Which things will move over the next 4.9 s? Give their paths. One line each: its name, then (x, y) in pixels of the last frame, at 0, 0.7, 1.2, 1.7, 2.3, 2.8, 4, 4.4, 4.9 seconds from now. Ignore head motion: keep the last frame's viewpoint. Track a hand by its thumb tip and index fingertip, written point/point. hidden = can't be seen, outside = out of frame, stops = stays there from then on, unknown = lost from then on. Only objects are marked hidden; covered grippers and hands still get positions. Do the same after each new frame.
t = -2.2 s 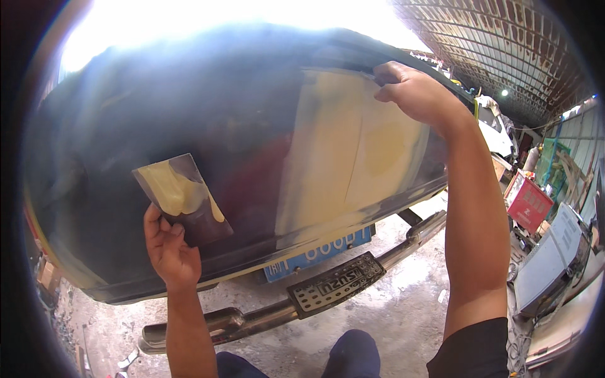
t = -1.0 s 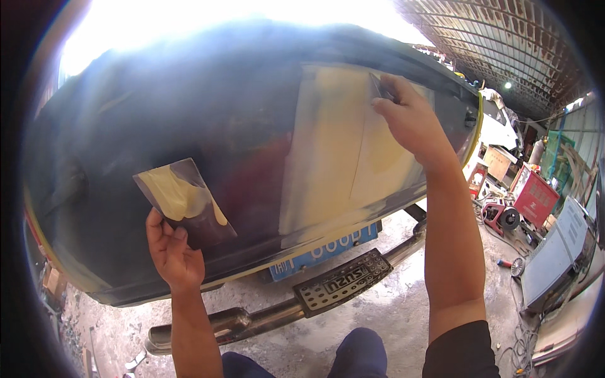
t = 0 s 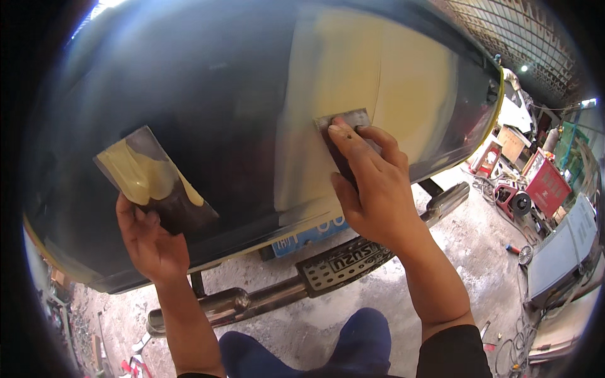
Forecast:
wide metal plate with yellow putty: (157, 182) (150, 179) (259, 220) (298, 232) (306, 217) (173, 139) (173, 146) (169, 147) (167, 154)
small metal putty scraper: (345, 140) (337, 205) (371, 231) (347, 253) (351, 241) (419, 66) (395, 55) (394, 91) (385, 140)
left hand: (149, 221)/(132, 182) (137, 221)/(122, 182) (247, 257)/(230, 210) (292, 275)/(278, 224) (275, 266)/(264, 218) (157, 182)/(144, 139) (160, 190)/(141, 149) (155, 192)/(138, 152) (151, 202)/(136, 160)
right hand: (346, 177)/(337, 129) (330, 228)/(323, 203) (364, 259)/(368, 222) (355, 280)/(340, 262) (360, 267)/(353, 245) (425, 81)/(417, 50) (402, 74)/(394, 44) (398, 116)/(392, 79) (386, 168)/(380, 134)

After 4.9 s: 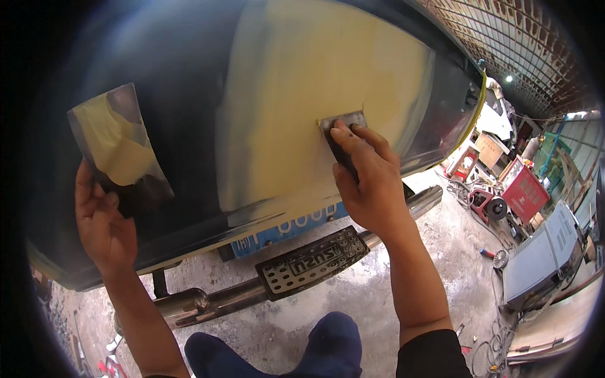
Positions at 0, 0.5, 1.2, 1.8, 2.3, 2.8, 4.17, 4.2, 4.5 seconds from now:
wide metal plate with yellow putty: (123, 149) (124, 166) (188, 230) (240, 258) (112, 166) (115, 169) (109, 179) (111, 180) (255, 255)
small metal putty scraper: (344, 138) (332, 176) (340, 210) (309, 255) (393, 50) (350, 49) (355, 204) (360, 202) (328, 298)
left hand: (106, 198)/(95, 155) (113, 213)/(100, 170) (187, 270)/(165, 226) (228, 297)/(214, 246) (104, 209)/(94, 162) (104, 212)/(97, 166) (101, 218)/(92, 180) (102, 217)/(93, 180) (247, 295)/(230, 243)
right hand: (345, 168)/(338, 131) (329, 202)/(322, 175) (332, 233)/(329, 209) (321, 287)/(306, 269) (390, 65)/(392, 31) (353, 73)/(349, 37) (341, 225)/(346, 197) (349, 222)/(356, 193) (323, 324)/(321, 298)

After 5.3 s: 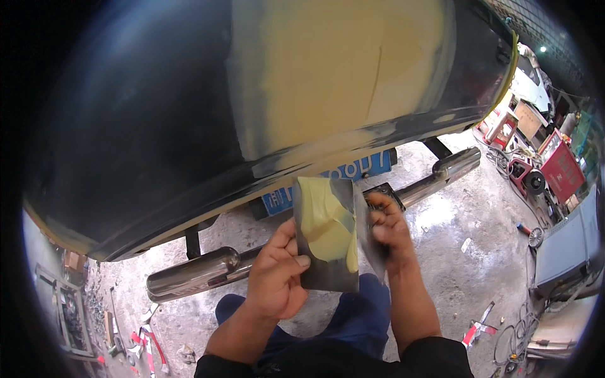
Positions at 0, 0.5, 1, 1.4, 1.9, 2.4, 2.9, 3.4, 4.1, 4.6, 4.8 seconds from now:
wide metal plate with yellow putty: (327, 235) (319, 210) (327, 243) (336, 246) (326, 207) (128, 101) (129, 109) (132, 107) (124, 113) (124, 118) (122, 121)
small metal putty scraper: (370, 233) (353, 259) (413, 225) (374, 205) (357, 216) (446, 33) outside outside (403, 11) (400, 53) (397, 68)
left hand: (303, 261)/(307, 213) (314, 261)/(310, 218) (310, 253)/(318, 227) (310, 250)/(320, 222) (308, 238)/(306, 207) (110, 133)/(105, 111) (115, 141)/(108, 117) (115, 141)/(107, 116) (106, 149)/(104, 122) (104, 158)/(100, 139) (104, 168)/(100, 148)
right hand: (374, 236)/(369, 197) (360, 257)/(369, 213) (414, 249)/(440, 199) (395, 229)/(374, 196) (368, 246)/(351, 230) (457, 58)/(444, 17) (428, 10)/outside (422, 9)/outside (417, 36)/outside (413, 82)/(395, 40) (408, 99)/(391, 55)

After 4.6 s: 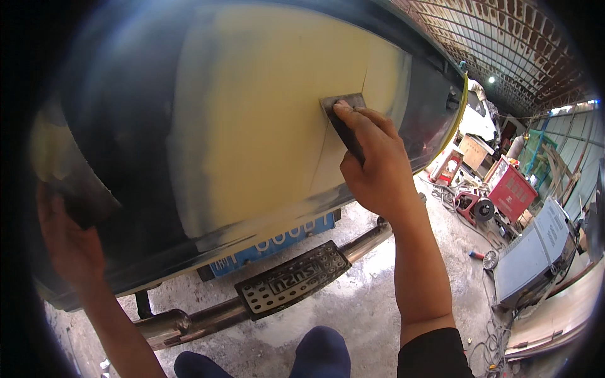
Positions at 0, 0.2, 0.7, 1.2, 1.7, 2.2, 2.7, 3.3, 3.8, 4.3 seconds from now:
wide metal plate with yellow putty: (73, 165) (71, 168) (65, 169) (61, 171) (74, 162) (78, 164) (69, 165) (72, 163) (78, 163) (72, 169)
small metal putty scraper: (346, 122) (341, 137) (328, 180) (319, 207) (376, 114) (348, 57) (322, 173) (339, 198) (379, 61) (353, 106)
left hand: (54, 208)/(51, 183) (54, 218)/(51, 194) (43, 215)/(43, 186) (42, 213)/(42, 186) (58, 196)/(56, 167) (59, 200)/(56, 170) (47, 208)/(42, 177) (54, 200)/(49, 170) (61, 198)/(60, 164) (56, 203)/(52, 175)
right hand: (357, 153)/(343, 108) (351, 169)/(337, 125) (333, 207)/(319, 175) (319, 228)/(309, 203) (373, 144)/(377, 96) (359, 85)/(350, 40) (325, 206)/(312, 169) (332, 225)/(329, 190) (378, 80)/(377, 40) (355, 137)/(351, 92)

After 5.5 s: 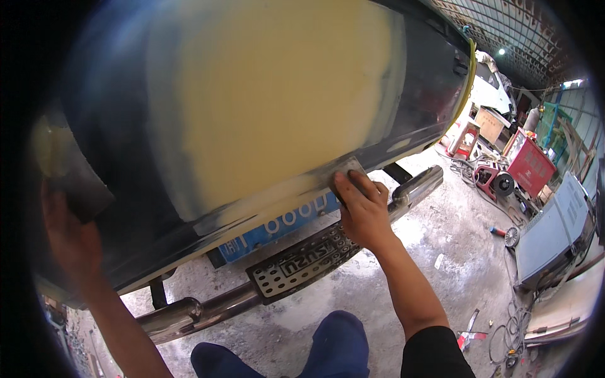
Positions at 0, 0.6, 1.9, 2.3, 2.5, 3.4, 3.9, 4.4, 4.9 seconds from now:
wide metal plate with yellow putty: (71, 165) (211, 265) (223, 263) (351, 154) outside (75, 79) (67, 111) (49, 196) hidden
small metal putty scraper: (348, 180) (299, 243) (367, 299) (427, 273) (518, 231) hidden (372, 28) (285, 9) (117, 73)
left hand: (56, 199)/(53, 177) (196, 293)/(186, 254) (183, 279)/(208, 235) (200, 120)/(273, 136) unknown
right hand: (348, 205)/(338, 178) (303, 268)/(299, 237) (393, 312)/(384, 255) (439, 246)/(398, 193) (553, 216)/(494, 148) unknown

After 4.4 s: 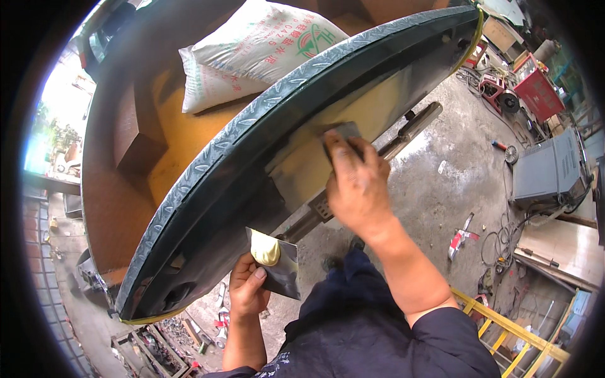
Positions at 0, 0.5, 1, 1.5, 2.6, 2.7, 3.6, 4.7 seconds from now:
wide metal plate with yellow putty: (274, 263) (246, 247) (248, 258) (245, 257) (240, 262) (241, 258) (388, 233) (376, 223)
small metal putty scraper: (343, 146) (315, 233) (344, 138) (357, 142) (295, 256) (301, 278) (435, 209) (434, 138)
left hand: (259, 273)/(261, 247) (239, 265)/(223, 239) (242, 276)/(226, 251) (241, 276)/(225, 251) (235, 278)/(221, 253) (238, 278)/(223, 253) (383, 261)/(369, 235) (368, 250)/(363, 227)
right hand: (339, 174)/(330, 137) (330, 259)/(310, 227) (337, 166)/(330, 127) (352, 166)/(352, 126) (303, 287)/(289, 251) (315, 303)/(294, 277) (440, 238)/(433, 226) (433, 155)/(432, 128)

